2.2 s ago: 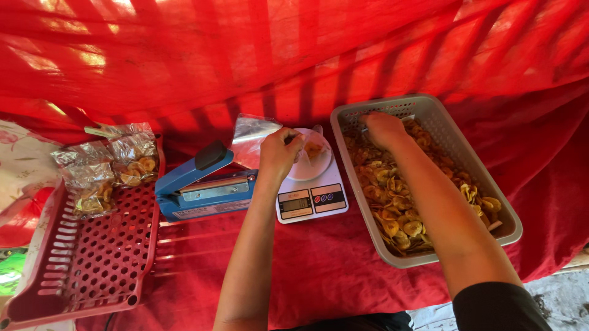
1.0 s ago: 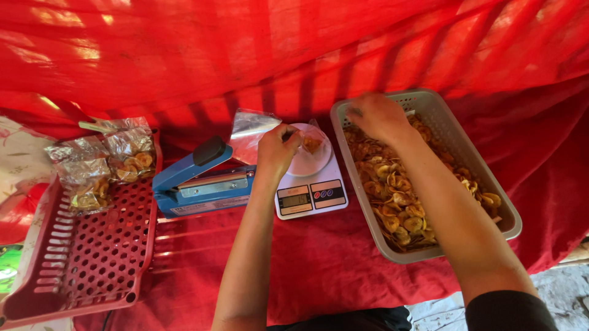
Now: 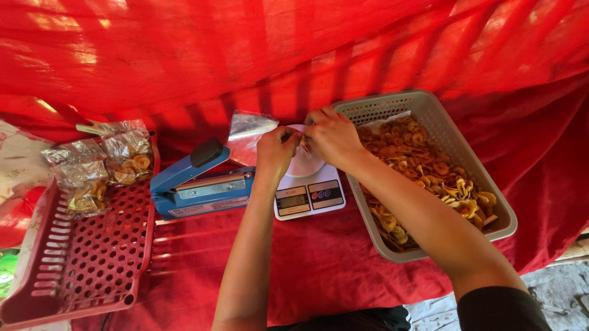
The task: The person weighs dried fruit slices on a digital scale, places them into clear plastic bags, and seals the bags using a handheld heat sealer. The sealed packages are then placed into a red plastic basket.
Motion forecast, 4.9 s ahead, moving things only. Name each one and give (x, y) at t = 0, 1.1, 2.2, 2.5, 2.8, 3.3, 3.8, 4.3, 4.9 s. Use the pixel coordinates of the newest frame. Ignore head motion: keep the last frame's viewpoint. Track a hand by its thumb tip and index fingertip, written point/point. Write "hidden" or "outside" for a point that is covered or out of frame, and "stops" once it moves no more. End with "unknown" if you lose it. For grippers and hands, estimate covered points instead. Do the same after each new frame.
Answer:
right hand: (311, 143)/(309, 138) (372, 133)/(371, 130) (375, 150)/(372, 137) (382, 174)/(373, 157) (378, 157)/(375, 153) (371, 169)/(368, 160) (374, 166)/(368, 158) (377, 174)/(374, 167) (302, 144)/(306, 137)

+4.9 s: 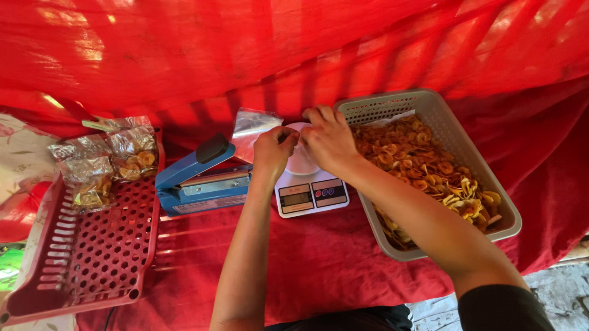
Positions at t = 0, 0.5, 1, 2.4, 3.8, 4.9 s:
left hand: (296, 134)/(296, 137) (294, 135)/(294, 136) (300, 136)/(298, 137) (295, 135)/(295, 136) (282, 114)/(282, 112) (295, 158)/(287, 147)
right hand: (304, 143)/(308, 136) (324, 132)/(321, 127) (363, 151)/(368, 142) (301, 146)/(304, 140) (314, 125)/(316, 120) (347, 150)/(339, 139)

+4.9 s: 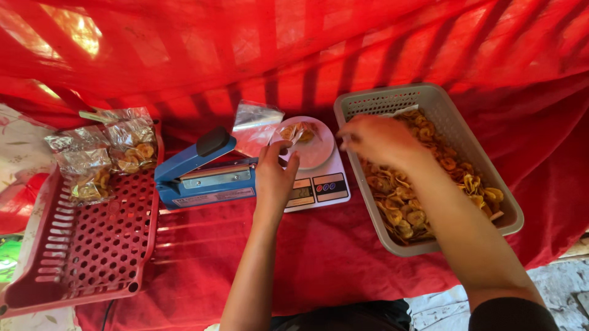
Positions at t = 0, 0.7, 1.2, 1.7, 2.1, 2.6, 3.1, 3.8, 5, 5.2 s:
clear plastic bag of dried fruit slices: (297, 134) (297, 134) (297, 134) (297, 134) (294, 137) (284, 138) (301, 136) stops
left hand: (297, 154)/(289, 143) (280, 144)/(280, 138) (280, 146)/(280, 139) (291, 151)/(284, 139) (296, 153)/(286, 143) (292, 145)/(288, 140) (296, 144)/(287, 142) (292, 140)/(287, 137) (291, 142)/(285, 138) (303, 152)/(283, 137)
right hand: (349, 146)/(341, 135) (376, 144)/(383, 136) (386, 164)/(398, 153) (374, 142)/(375, 136) (316, 151)/(315, 148) (294, 140)/(288, 138) (357, 131)/(360, 126) (388, 162)/(394, 148) (387, 143)/(385, 137) (350, 132)/(351, 126)

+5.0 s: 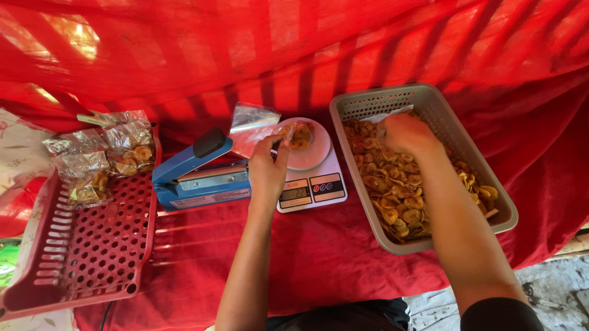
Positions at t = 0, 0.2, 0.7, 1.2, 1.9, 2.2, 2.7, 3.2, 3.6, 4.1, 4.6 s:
clear plastic bag of dried fruit slices: (296, 135) (296, 135) (287, 133) (294, 136) (294, 136) (294, 136) (294, 136) (294, 136) (283, 136) (292, 137) (292, 137)
small yellow dried fruit slice: hidden hidden hidden hidden (369, 124) (310, 139) (316, 136) (303, 149) hidden hidden hidden
left hand: (286, 141)/(281, 136) (299, 150)/(279, 136) (287, 143)/(283, 141) (288, 143)/(285, 140) (286, 144)/(284, 140) (286, 144)/(281, 139) (285, 143)/(277, 144) (289, 152)/(274, 144) (287, 149)/(278, 140) (283, 142)/(273, 139) (286, 147)/(272, 140)
right hand: (382, 140)/(380, 135) (345, 130)/(346, 123) (294, 144)/(294, 138) (386, 137)/(390, 134) (371, 124)/(380, 120) (315, 141)/(321, 133) (323, 137)/(327, 129) (307, 150)/(311, 143) (292, 144)/(288, 136) (320, 127)/(321, 119) (314, 153)/(304, 149)

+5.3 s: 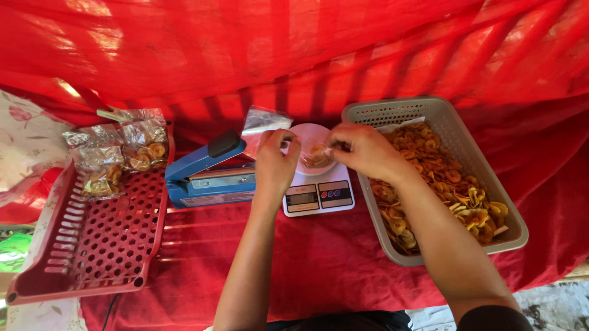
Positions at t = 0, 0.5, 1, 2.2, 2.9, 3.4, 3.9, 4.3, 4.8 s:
clear plastic bag of dried fruit slices: (313, 153) (313, 147) (313, 135) (302, 131) (311, 144) (308, 143) (310, 140) (311, 147) (314, 154)
left hand: (298, 139)/(294, 137) (324, 170)/(310, 141) (309, 154)/(303, 137) (298, 147)/(291, 140) (296, 140)/(304, 138) (284, 137)/(290, 136) (286, 139)/(290, 139) (287, 133)/(292, 128) (311, 146)/(304, 142)
right hand: (332, 151)/(333, 144) (330, 130)/(331, 127) (322, 137)/(318, 126) (329, 127)/(323, 129) (325, 131)/(319, 128) (328, 129)/(322, 128) (335, 123)/(330, 122) (331, 127)/(325, 126) (330, 129)/(322, 130)

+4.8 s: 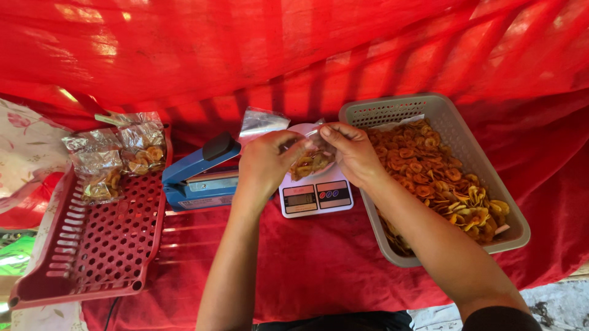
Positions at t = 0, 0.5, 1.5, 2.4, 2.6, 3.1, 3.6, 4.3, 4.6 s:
clear plastic bag of dried fruit slices: (311, 154) (305, 153) (310, 140) (285, 170) (282, 172) (261, 167) (232, 173) (220, 178) (218, 179)
left hand: (307, 146)/(301, 142) (312, 132)/(303, 132) (318, 110)/(306, 109) (265, 157)/(256, 175) (255, 160)/(259, 170) (233, 175)/(243, 180) (202, 183)/(213, 185) (196, 183)/(206, 181) (192, 184)/(201, 188)
right hand: (327, 129)/(319, 130) (321, 140)/(314, 136) (335, 118)/(311, 130) (287, 147)/(283, 164) (285, 147)/(278, 163) (258, 142)/(259, 155) (223, 147)/(222, 150) (236, 196)/(230, 163) (237, 178)/(233, 169)

